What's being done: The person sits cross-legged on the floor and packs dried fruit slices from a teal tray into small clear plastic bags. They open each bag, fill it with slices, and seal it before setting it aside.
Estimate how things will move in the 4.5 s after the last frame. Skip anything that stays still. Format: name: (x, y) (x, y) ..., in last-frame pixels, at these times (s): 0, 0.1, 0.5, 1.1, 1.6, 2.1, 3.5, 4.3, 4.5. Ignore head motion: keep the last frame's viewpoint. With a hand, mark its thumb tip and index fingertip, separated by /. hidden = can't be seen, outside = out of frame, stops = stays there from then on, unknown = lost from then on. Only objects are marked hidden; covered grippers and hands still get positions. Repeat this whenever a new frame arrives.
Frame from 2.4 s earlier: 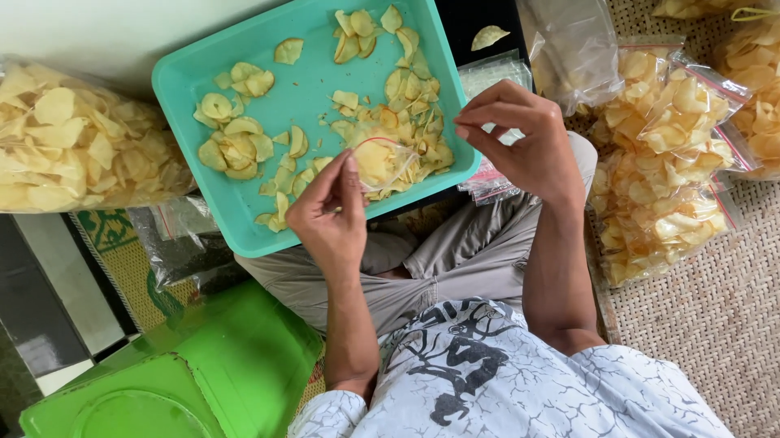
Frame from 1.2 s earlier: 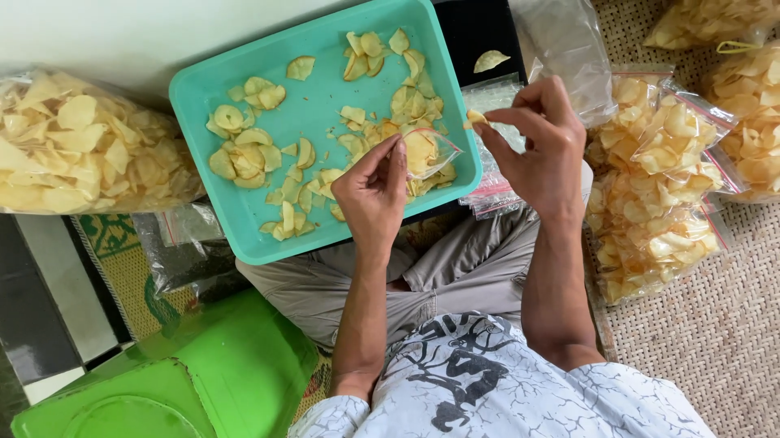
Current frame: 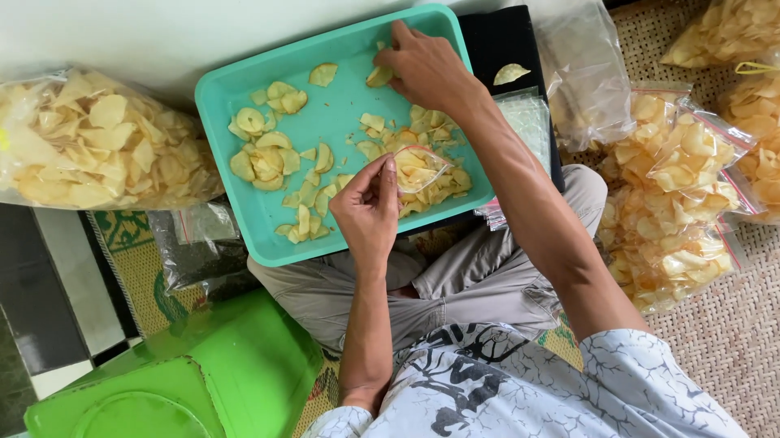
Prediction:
small clear zip bag with red seal: (419, 169) (418, 170) (407, 176) (405, 174) (408, 181) (396, 182) (397, 189) (409, 188) (404, 187)
yellow dried slice: (379, 77) (393, 86) (420, 122) (406, 161) hidden hidden hidden hidden hidden
left hand: (394, 168)/(392, 155) (391, 170)/(391, 156) (383, 176)/(381, 163) (383, 171)/(383, 162) (389, 176)/(391, 167) (371, 181)/(371, 169) (375, 181)/(380, 168) (390, 188)/(391, 167) (382, 186)/(383, 168)
right hand: (387, 78)/(381, 59) (401, 96)/(398, 72) (424, 126)/(432, 115) (417, 164)/(422, 167) (414, 180)/(407, 174) (453, 152)/(440, 129) (407, 189)/(406, 185) (407, 185)/(423, 182) (402, 178)/(408, 179)

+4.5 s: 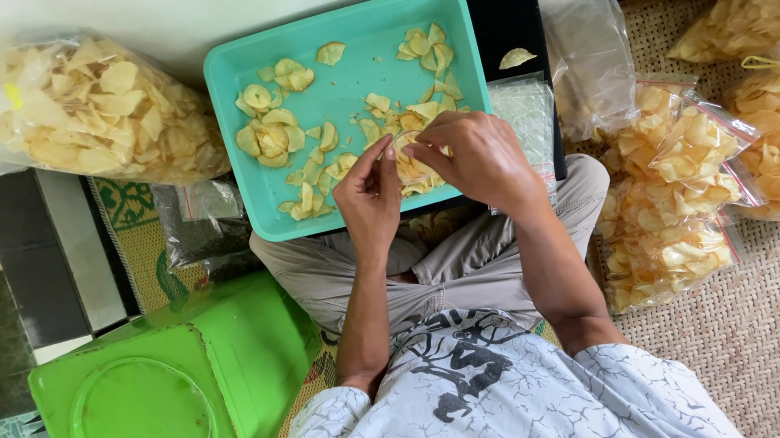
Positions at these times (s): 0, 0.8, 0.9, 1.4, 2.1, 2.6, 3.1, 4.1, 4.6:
small clear zip bag with red seal: (411, 158) (405, 158) (408, 156) (401, 153) (417, 129) (421, 119) (424, 128) (419, 154) (411, 169)
left hand: (389, 156)/(390, 139) (378, 147)/(383, 130) (381, 149)/(388, 132) (374, 144)/(377, 131) (418, 176)/(409, 146) (379, 163)/(390, 155) (448, 183)/(430, 157) (439, 213)/(414, 136) (427, 194)/(418, 150)
right hand: (409, 148)/(415, 151) (424, 151)/(433, 163) (424, 155)/(429, 162) (414, 173)/(413, 145) (438, 131)/(440, 126) (456, 116)/(455, 112) (455, 125)/(458, 125) (465, 152)/(456, 148) (439, 159)/(439, 160)

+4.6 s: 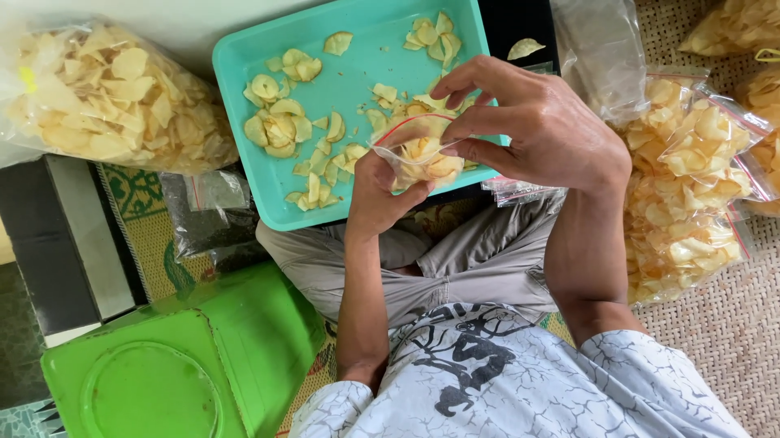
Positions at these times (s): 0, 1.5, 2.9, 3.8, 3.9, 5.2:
small clear zip bag with red seal: (419, 153) (411, 166) (404, 162) (346, 171) (344, 171) (340, 180)
left hand: (434, 181)/(427, 136) (426, 192)/(425, 133) (414, 176)/(411, 140) (340, 173)/(350, 196) (336, 173)/(345, 197) (333, 193)/(345, 207)
right hand: (448, 141)/(447, 142) (443, 150)/(440, 147) (442, 147)/(441, 143) (368, 195)/(378, 163) (376, 190)/(370, 163) (377, 157)/(388, 146)

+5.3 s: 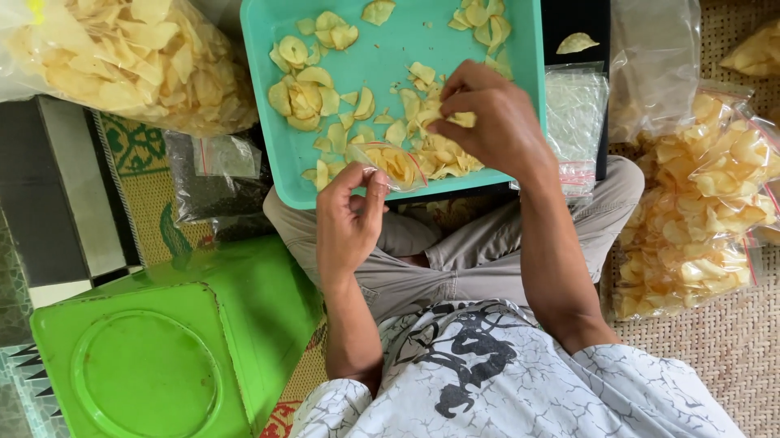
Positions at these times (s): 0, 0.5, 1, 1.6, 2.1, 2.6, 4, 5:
small clear zip bag with red seal: (389, 167) (384, 166) (392, 168) (385, 170) (386, 166) (355, 181) (376, 180) (386, 178)
pale yellow dried slice: (461, 119) (388, 159) hidden hidden hidden hidden hidden hidden
left hand: (382, 175)/(388, 192) (389, 180)/(392, 193) (388, 179)/(384, 201) (376, 178)/(383, 198) (381, 169)/(393, 190) (343, 194)/(350, 215) (366, 188)/(370, 210) (379, 186)/(382, 203)
right hand: (427, 127)/(441, 118) (397, 175)/(413, 168) (408, 153)/(416, 154) (459, 159)/(464, 145) (409, 177)/(404, 158) (339, 122)/(326, 94) (403, 144)/(433, 112) (430, 119)/(444, 109)

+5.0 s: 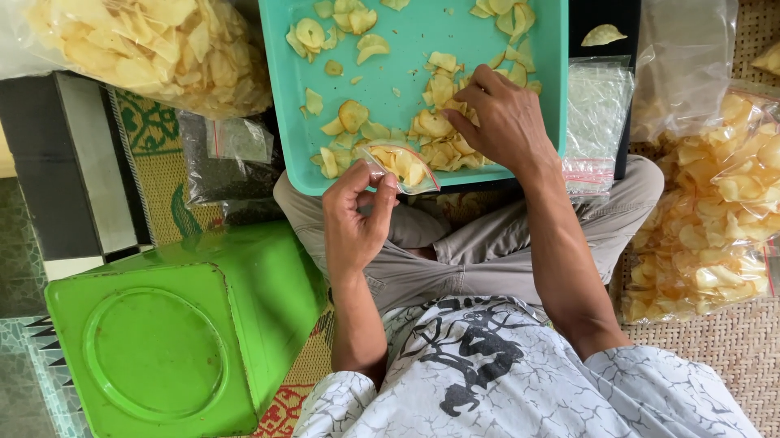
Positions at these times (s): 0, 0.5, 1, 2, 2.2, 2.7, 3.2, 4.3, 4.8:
small clear zip bag with red seal: (400, 168) (398, 167) (399, 164) (347, 171) (352, 170) (381, 164) stops
curled yellow dried slice: (353, 114) (353, 114) (353, 114) (368, 123) (390, 120) (408, 101) hidden hidden hidden
left hand: (393, 176)/(394, 194) (390, 176)/(395, 196) (407, 178)/(412, 195) (331, 188)/(340, 210) (340, 187)/(349, 206) (374, 178)/(381, 195) (386, 179)/(395, 193) (365, 176)/(378, 194) (372, 175)/(384, 195)
right hand: (445, 110)/(461, 101) (447, 113)/(464, 115) (418, 169)/(428, 164) (376, 133)/(369, 106) (387, 137)/(392, 111) (414, 99)/(427, 97) (388, 142)/(412, 144) (403, 113)/(411, 97) (390, 170)/(382, 163)

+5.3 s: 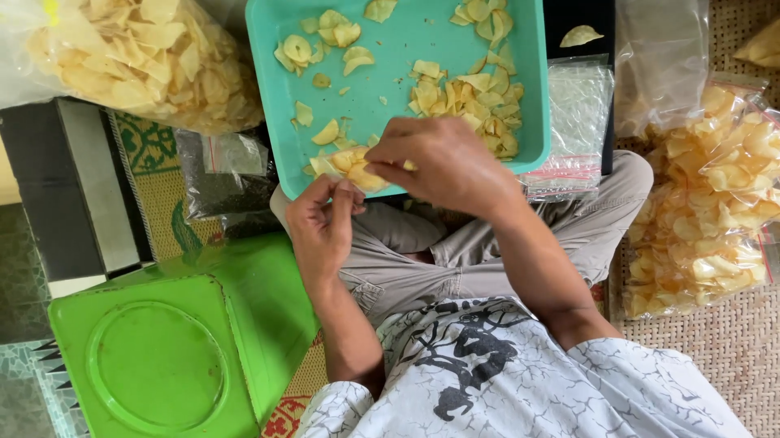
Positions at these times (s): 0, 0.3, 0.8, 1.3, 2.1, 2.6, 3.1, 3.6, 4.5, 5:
small clear zip bag with red seal: (355, 169) (330, 169) (346, 165) (371, 164) (370, 169) (370, 168) (368, 168) (365, 163) (354, 164) (360, 164)
left hand: (346, 180)/(359, 200) (315, 181)/(334, 199) (333, 179)/(349, 197) (368, 174)/(386, 190) (361, 179)/(377, 202) (358, 174)/(378, 196) stops
right hand: (375, 163)/(374, 171) (420, 106)/(421, 101) (395, 128)/(395, 133) (395, 153)/(417, 167) (395, 161)/(407, 166) (393, 190)/(386, 168) (388, 164)/(396, 169) (380, 172)/(390, 181) (370, 155)/(389, 172) (380, 155)/(388, 163)

